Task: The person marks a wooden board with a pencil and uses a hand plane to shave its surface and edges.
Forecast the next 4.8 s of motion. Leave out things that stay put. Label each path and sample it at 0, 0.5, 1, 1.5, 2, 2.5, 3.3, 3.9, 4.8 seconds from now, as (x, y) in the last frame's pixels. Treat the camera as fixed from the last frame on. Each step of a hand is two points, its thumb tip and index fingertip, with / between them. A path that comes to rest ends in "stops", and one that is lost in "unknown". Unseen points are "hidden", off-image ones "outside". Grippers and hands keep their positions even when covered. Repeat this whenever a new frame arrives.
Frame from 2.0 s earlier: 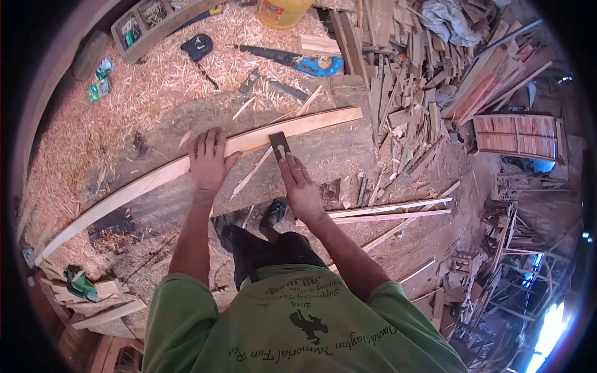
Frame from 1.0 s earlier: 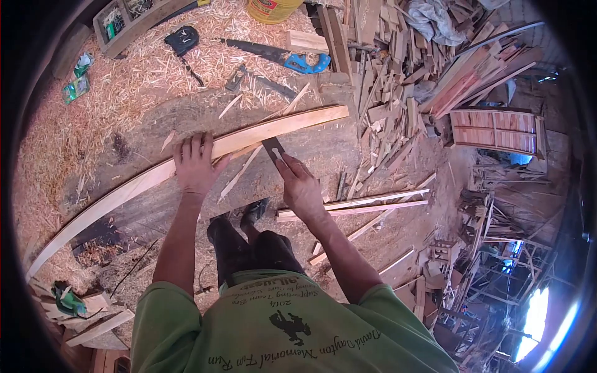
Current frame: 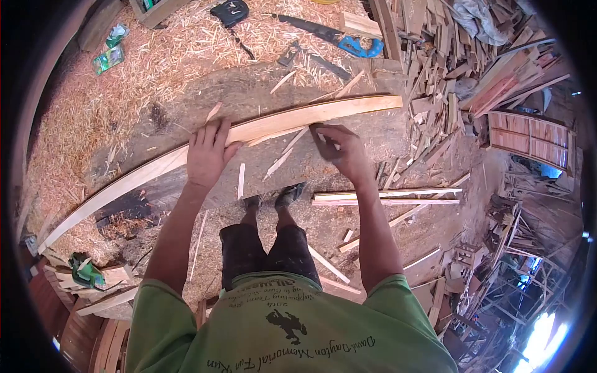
long pale wooden board: (201, 149) (212, 143) (208, 142) (191, 151) (188, 153) (189, 152) (188, 153) (190, 151) (192, 150)
dark metal plane blade: (324, 142) (269, 170) (258, 149) (252, 140) (235, 155) (219, 167) (211, 168) (201, 186) (209, 174)
left hand: (239, 143)/(228, 118) (237, 146)/(226, 116) (204, 134)/(194, 115) (174, 135)/(170, 135) stops
right hand: (324, 146)/(320, 128) (273, 170)/(262, 152) (256, 149)/(247, 138) (249, 149)/(239, 145) (231, 157)/(220, 151) (215, 168)/(199, 160) (210, 168)/(194, 162) (205, 187)/(187, 173) (211, 180)/(199, 162)

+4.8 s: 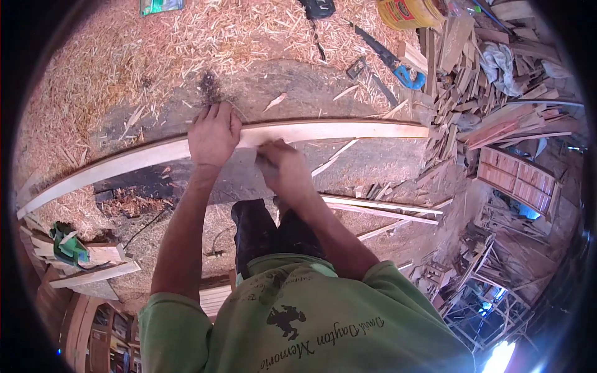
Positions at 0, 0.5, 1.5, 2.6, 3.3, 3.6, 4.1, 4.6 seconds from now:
long pale wooden board: (248, 136) (247, 136) (262, 135) (384, 131) (393, 130) (394, 131) (392, 133) (387, 133)
dark metal plane blade: (267, 168) (263, 184) (301, 179) (436, 160) (432, 160) (435, 158) (437, 145) (414, 169)
left hand: (232, 114)/(226, 113) (232, 114)/(227, 113) (229, 118)/(226, 114) (407, 134)/(409, 115) stops
right hand: (267, 174)/(257, 152) (264, 188)/(252, 165) (298, 183)/(291, 163) (433, 157)/(437, 150) (431, 163)/(430, 153) (433, 159)/(435, 150) (434, 144)/(433, 139) (412, 170)/(417, 157)

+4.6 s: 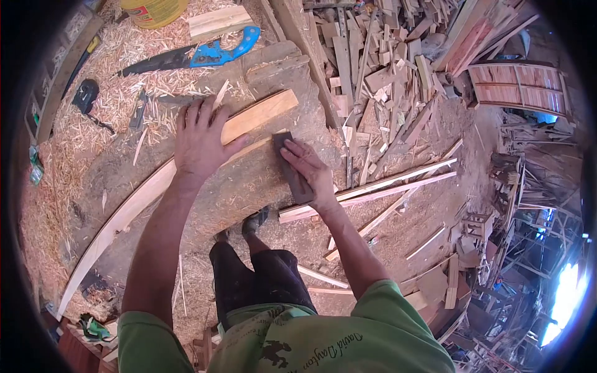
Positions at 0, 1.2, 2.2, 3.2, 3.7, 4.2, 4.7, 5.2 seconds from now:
long pale wooden board: (168, 173) (120, 230) (115, 234) (134, 222) (137, 221) (137, 221) (177, 184) (181, 182)
dark metal plane blade: (293, 168) (225, 200) (194, 145) (197, 137) (200, 136) (289, 184) (309, 164) (308, 154)
thin wood offcut strip: (250, 147) (250, 147) (250, 147) (250, 147) (250, 147) (146, 190) (130, 161) (145, 152)
left hand: (238, 136)/(226, 107) (162, 217)/(158, 199) (163, 248)/(139, 231) (167, 215)/(170, 205) (185, 247)/(183, 236) (148, 172)/(134, 152) stops
right hand: (294, 170)/(285, 148) (205, 179)/(204, 157) (189, 131)/(187, 110) (198, 141)/(202, 109) (200, 140)/(205, 110) (277, 164)/(284, 156) (302, 149)/(307, 140) (307, 142)/(311, 128)

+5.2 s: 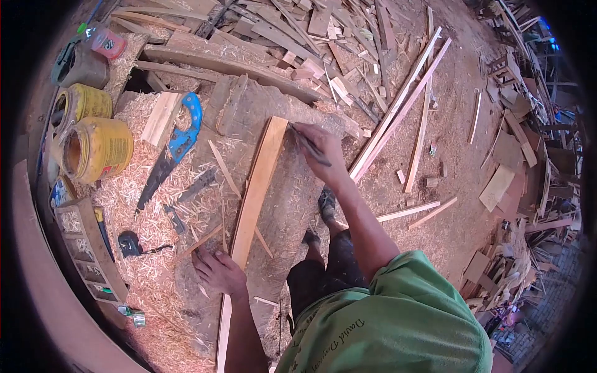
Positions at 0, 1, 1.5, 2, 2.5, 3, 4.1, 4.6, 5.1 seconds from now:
long pale wooden board: (243, 238) (243, 243) (243, 241) (242, 244) (243, 244) (242, 246) (244, 244) (282, 156) (281, 140)
dark metal plane blade: (310, 145) (309, 146) (290, 211) (308, 148) (303, 178) (309, 146) (319, 151) (348, 67) (350, 47)
left hand: (216, 253)/(199, 245) (217, 252)/(199, 245) (218, 253)/(200, 245) (217, 253)/(199, 245) (217, 253)/(200, 245) (217, 253)/(199, 246) (250, 252)/(230, 244) (285, 163)/(265, 152) (285, 152)/(265, 143)
right hand: (302, 138)/(295, 125) (301, 142)/(295, 126) (280, 202)/(274, 193) (299, 142)/(296, 125) (290, 170)/(284, 162) (300, 140)/(296, 127) (305, 149)/(302, 137) (340, 64)/(336, 57) (341, 44)/(337, 37)

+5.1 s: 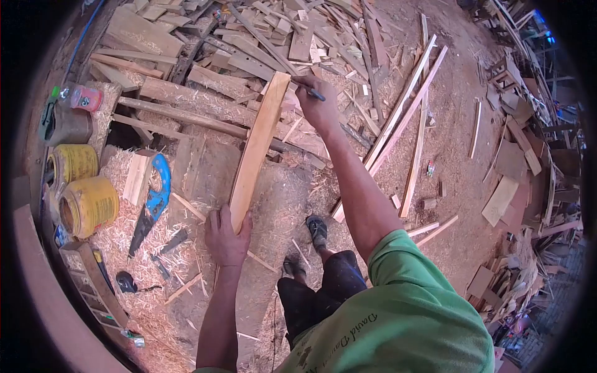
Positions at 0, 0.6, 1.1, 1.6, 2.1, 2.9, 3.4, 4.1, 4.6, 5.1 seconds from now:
long pale wooden board: (239, 207) (241, 204) (235, 238) (230, 263) (231, 256) (229, 266) (230, 262) (223, 283) (235, 234) (234, 229)
dark metal plane blade: (310, 90) (307, 97) (268, 217) (245, 308) (278, 220) (247, 318) (261, 252) (248, 311) (268, 225) (278, 168)
left hand: (246, 215)/(226, 208) (242, 214)/(230, 213) (230, 212)/(228, 210) (229, 208)/(227, 205) (230, 220)/(226, 208) (229, 220)/(226, 209) (227, 223)/(226, 211) (217, 337)/(198, 327) (232, 306)/(214, 295) (227, 241)/(221, 231)
right hand: (299, 89)/(295, 79) (296, 100)/(289, 92) (259, 210)/(257, 200) (242, 295)/(234, 286) (264, 218)/(264, 204) (243, 312)/(233, 303) (252, 246)/(246, 236) (243, 309)/(235, 298) (258, 225)/(255, 216) (271, 163)/(265, 155)

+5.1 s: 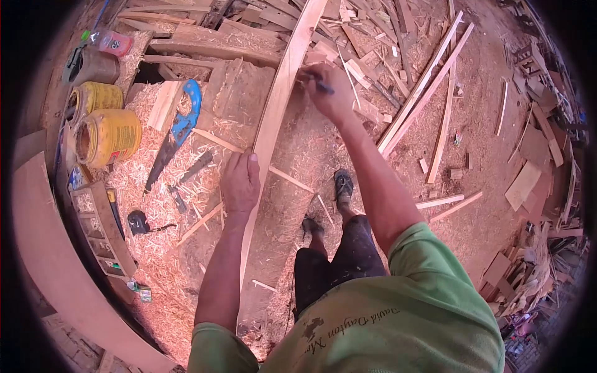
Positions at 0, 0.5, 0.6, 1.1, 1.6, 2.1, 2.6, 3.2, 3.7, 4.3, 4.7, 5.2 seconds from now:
long pale wooden board: (266, 142) (263, 154) (265, 147) (273, 115) (270, 126) (270, 128) (270, 127) (262, 156) (264, 149) (261, 165) (256, 178) (268, 155)
dark metal plane blade: (317, 83) (274, 227) (276, 225) (330, 64) (329, 61) (325, 161) (328, 57) (275, 224) (305, 125) (269, 246) (273, 237) (299, 161)
left hand: (257, 156)/(251, 149) (251, 156)/(250, 151) (252, 157)/(251, 153) (255, 158)/(251, 154) (254, 158)/(251, 155) (254, 157)/(251, 154) (254, 160)/(251, 159) (252, 155)/(250, 153) (252, 156)/(250, 154) (252, 155)/(250, 152) (240, 256)/(221, 239) (253, 251)/(234, 234)
right hand: (310, 77)/(304, 71) (272, 214)/(264, 203) (272, 221)/(265, 209) (321, 58)/(319, 48) (313, 59)/(310, 52) (303, 144)/(298, 132) (316, 57)/(313, 48) (274, 214)/(265, 202) (296, 118)/(292, 105) (268, 230)/(259, 219) (272, 232)/(261, 219) (294, 155)/(287, 147)

